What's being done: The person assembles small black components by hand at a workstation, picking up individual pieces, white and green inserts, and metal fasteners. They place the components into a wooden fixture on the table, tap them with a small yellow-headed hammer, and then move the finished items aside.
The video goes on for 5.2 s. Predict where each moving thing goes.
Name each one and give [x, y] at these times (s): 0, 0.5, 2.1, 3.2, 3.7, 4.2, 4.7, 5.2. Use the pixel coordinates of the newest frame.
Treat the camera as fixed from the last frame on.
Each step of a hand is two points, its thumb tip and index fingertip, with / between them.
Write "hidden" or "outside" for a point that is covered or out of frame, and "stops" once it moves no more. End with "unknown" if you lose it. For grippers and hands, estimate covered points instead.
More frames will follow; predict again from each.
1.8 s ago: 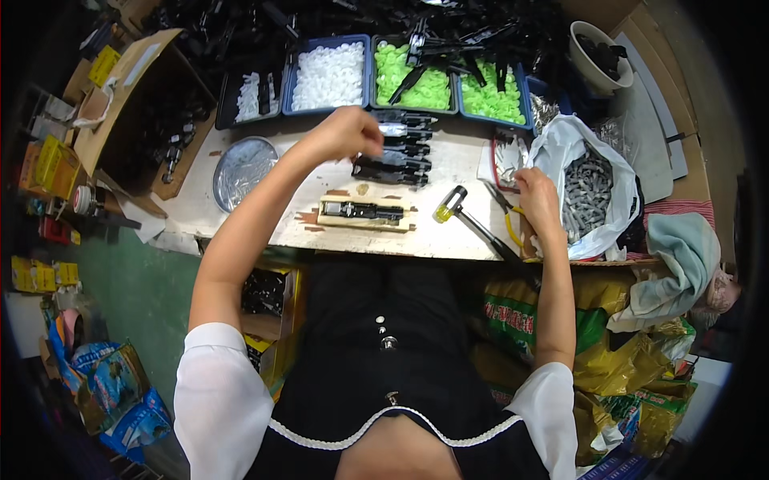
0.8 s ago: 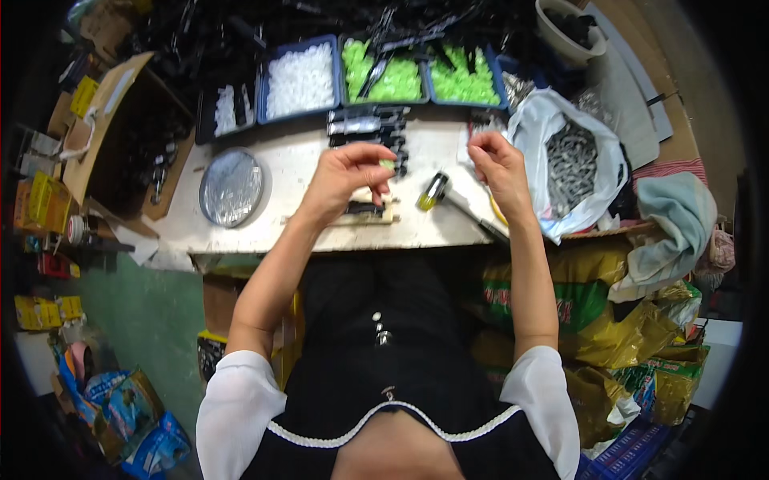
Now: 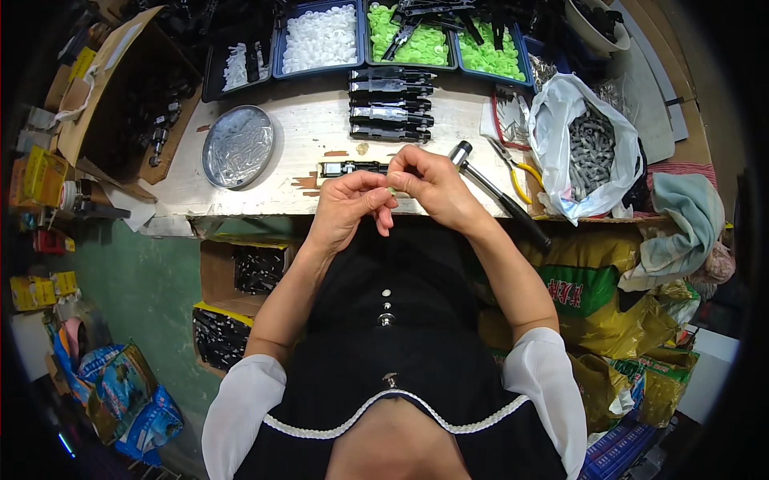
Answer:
small green plastic insert: [390, 190] [380, 169] hidden hidden hidden hidden hidden hidden
left hand: [382, 191]/[392, 183] [369, 170]/[375, 167] [354, 185]/[352, 166] [441, 48]/[441, 40] [439, 40]/[443, 35] [444, 38]/[447, 35] [446, 37]/[448, 33] [459, 31]/[455, 31]
right hand: [392, 176]/[399, 179] [388, 172]/[388, 164] [365, 175]/[364, 172] [476, 112]/[471, 109] [475, 100]/[477, 101] [524, 331]/[520, 330] outside [504, 382]/[502, 380]

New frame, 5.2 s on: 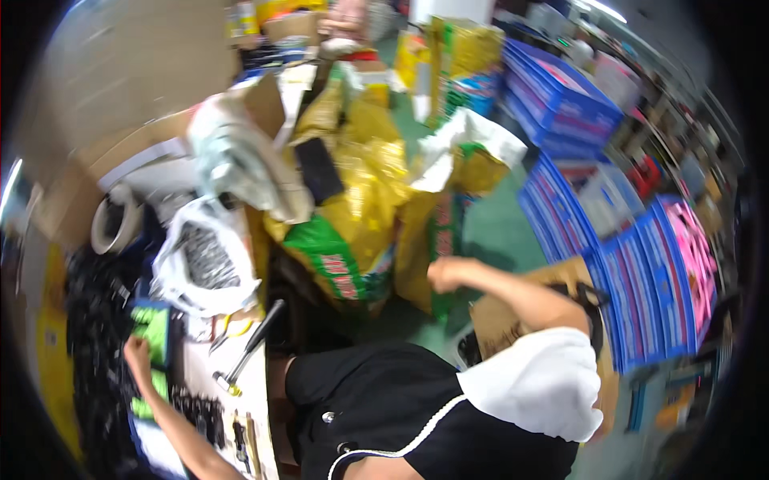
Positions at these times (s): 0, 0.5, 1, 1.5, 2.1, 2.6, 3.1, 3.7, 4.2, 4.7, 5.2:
small green plastic insert: hidden hidden hidden [253, 408] [257, 409] [248, 414] [249, 409] [244, 417] stops
small metal pin: hidden hidden hidden [257, 407] [261, 410] hidden hidden [244, 414] stops
left hand: [144, 341]/[144, 344] [177, 396]/[175, 394] [244, 416]/[242, 414] [256, 413]/[251, 411] [258, 411]/[256, 410] [257, 416]/[255, 415] [255, 414]/[250, 415] [250, 420]/[246, 422] stops
right hand: [447, 288]/[447, 287] [311, 353]/[314, 352] [233, 396]/[226, 396] [249, 405]/[245, 405] [242, 404]/[237, 403] [243, 408]/[238, 408] [242, 405]/[238, 405] [236, 412]/[232, 412] stops

